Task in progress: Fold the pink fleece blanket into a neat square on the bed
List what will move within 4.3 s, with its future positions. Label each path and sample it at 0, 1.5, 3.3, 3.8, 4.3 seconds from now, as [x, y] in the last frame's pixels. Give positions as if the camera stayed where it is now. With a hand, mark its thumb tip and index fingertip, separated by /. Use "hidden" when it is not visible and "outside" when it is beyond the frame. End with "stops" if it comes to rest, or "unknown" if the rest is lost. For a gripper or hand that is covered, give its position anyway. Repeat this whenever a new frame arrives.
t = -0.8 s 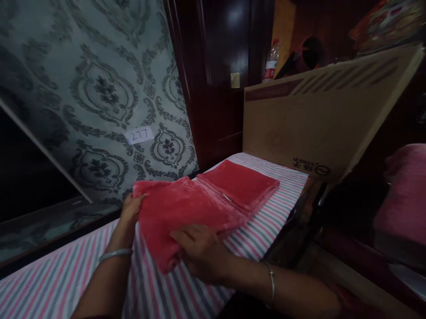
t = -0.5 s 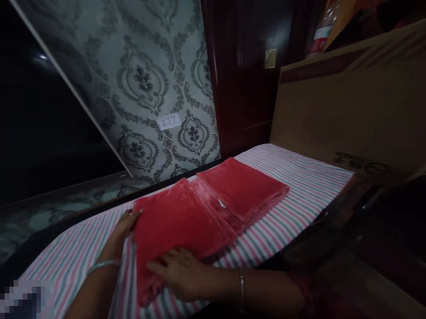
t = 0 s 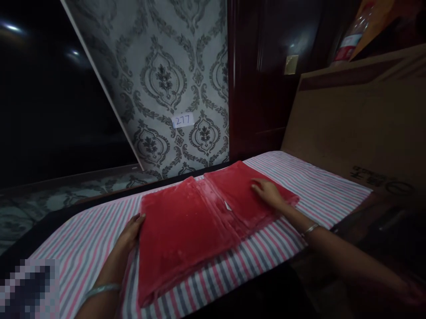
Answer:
left hand: [149, 213]/[146, 212] [147, 198]/[144, 202] [151, 200]/[143, 207] unknown
right hand: [252, 186]/[249, 181] [251, 175]/[256, 182] [201, 222]/[204, 220] [199, 209]/[203, 213] [201, 197]/[202, 198]

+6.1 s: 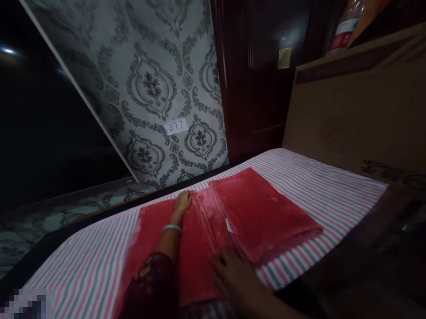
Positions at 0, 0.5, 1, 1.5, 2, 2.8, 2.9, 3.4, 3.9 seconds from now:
left hand: [191, 196]/[191, 193] [215, 189]/[211, 194] [218, 186]/[211, 189] [227, 186]/[218, 175] [235, 199]/[222, 186] [236, 198]/[220, 186] [238, 199]/[222, 187] [263, 239]/[247, 211] [228, 262]/[220, 236]
right hand: [221, 280]/[209, 266] [243, 249]/[238, 235] [243, 257]/[235, 242] [250, 225]/[243, 209] [246, 198]/[242, 188] [244, 186]/[243, 178] [250, 191]/[247, 182] [265, 217]/[259, 202] [265, 217]/[259, 203]

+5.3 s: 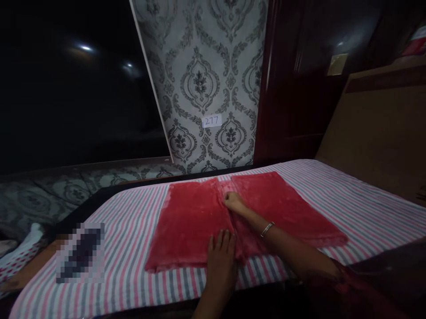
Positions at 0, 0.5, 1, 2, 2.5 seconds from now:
left hand: [233, 253]/[235, 235] [232, 256]/[236, 237] [208, 225]/[213, 217] [188, 194]/[182, 188] [190, 201]/[185, 193]
right hand: [223, 200]/[223, 202] [214, 190]/[215, 182] [203, 189]/[206, 183] [201, 199]/[207, 188] [205, 216]/[210, 201]

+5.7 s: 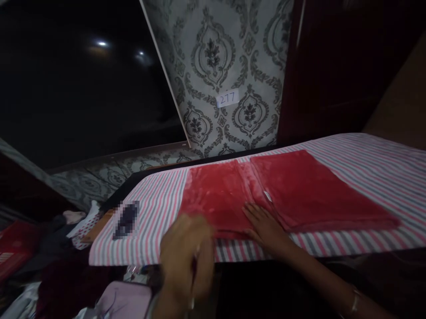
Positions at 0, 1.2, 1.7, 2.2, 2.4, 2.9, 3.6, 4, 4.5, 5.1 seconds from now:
left hand: [208, 227]/[213, 214] [209, 203]/[209, 197] [200, 172]/[197, 169] [200, 173]/[197, 171] [201, 172]/[197, 170] [200, 174]/[194, 168] [211, 219]/[211, 208] [212, 227]/[216, 222] [242, 229]/[244, 219] [236, 226]/[238, 212]
right hand: [246, 227]/[241, 210] [228, 174]/[232, 170] [231, 160]/[233, 156] [235, 162]/[238, 162] [224, 170]/[227, 158] [224, 180]/[229, 169] [251, 229]/[243, 217] [256, 223]/[247, 219] [266, 223]/[256, 206] [256, 212]/[249, 212]

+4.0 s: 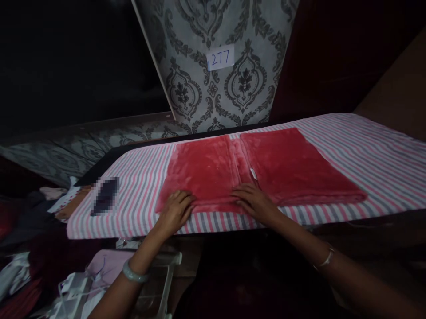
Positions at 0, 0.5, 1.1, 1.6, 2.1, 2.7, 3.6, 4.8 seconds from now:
left hand: [192, 204]/[197, 199] [222, 205]/[225, 195] [217, 203]/[219, 189] [188, 193]/[189, 191] [180, 203]/[190, 196] [191, 186]/[191, 172] [226, 149]/[222, 142] [255, 154]/[255, 141]
right hand: [237, 199]/[228, 195] [246, 199]/[238, 184] [237, 189]/[230, 189] [236, 176]/[233, 181] [249, 197]/[234, 197] [222, 181]/[215, 165] [216, 199]/[216, 180] [254, 179]/[249, 164]

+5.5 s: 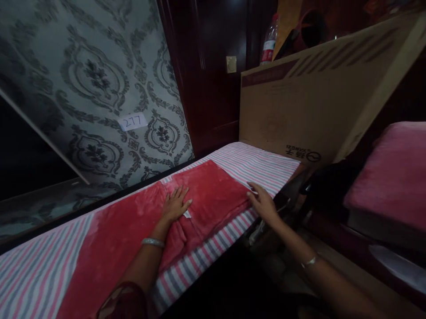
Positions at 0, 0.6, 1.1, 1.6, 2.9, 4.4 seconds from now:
pink fleece blanket: [176, 217] [176, 217] [175, 216] [177, 215] [152, 230] [140, 238]
left hand: [190, 200]/[188, 189] [204, 225]/[203, 207] [201, 223]/[201, 209] [195, 217]/[195, 215] [107, 211]/[107, 205] [94, 255]/[92, 255]
right hand: [247, 193]/[243, 184] [244, 191]/[245, 185] [240, 189]/[245, 184] [233, 188]/[239, 188] [116, 282]/[102, 273] [170, 239]/[173, 220]

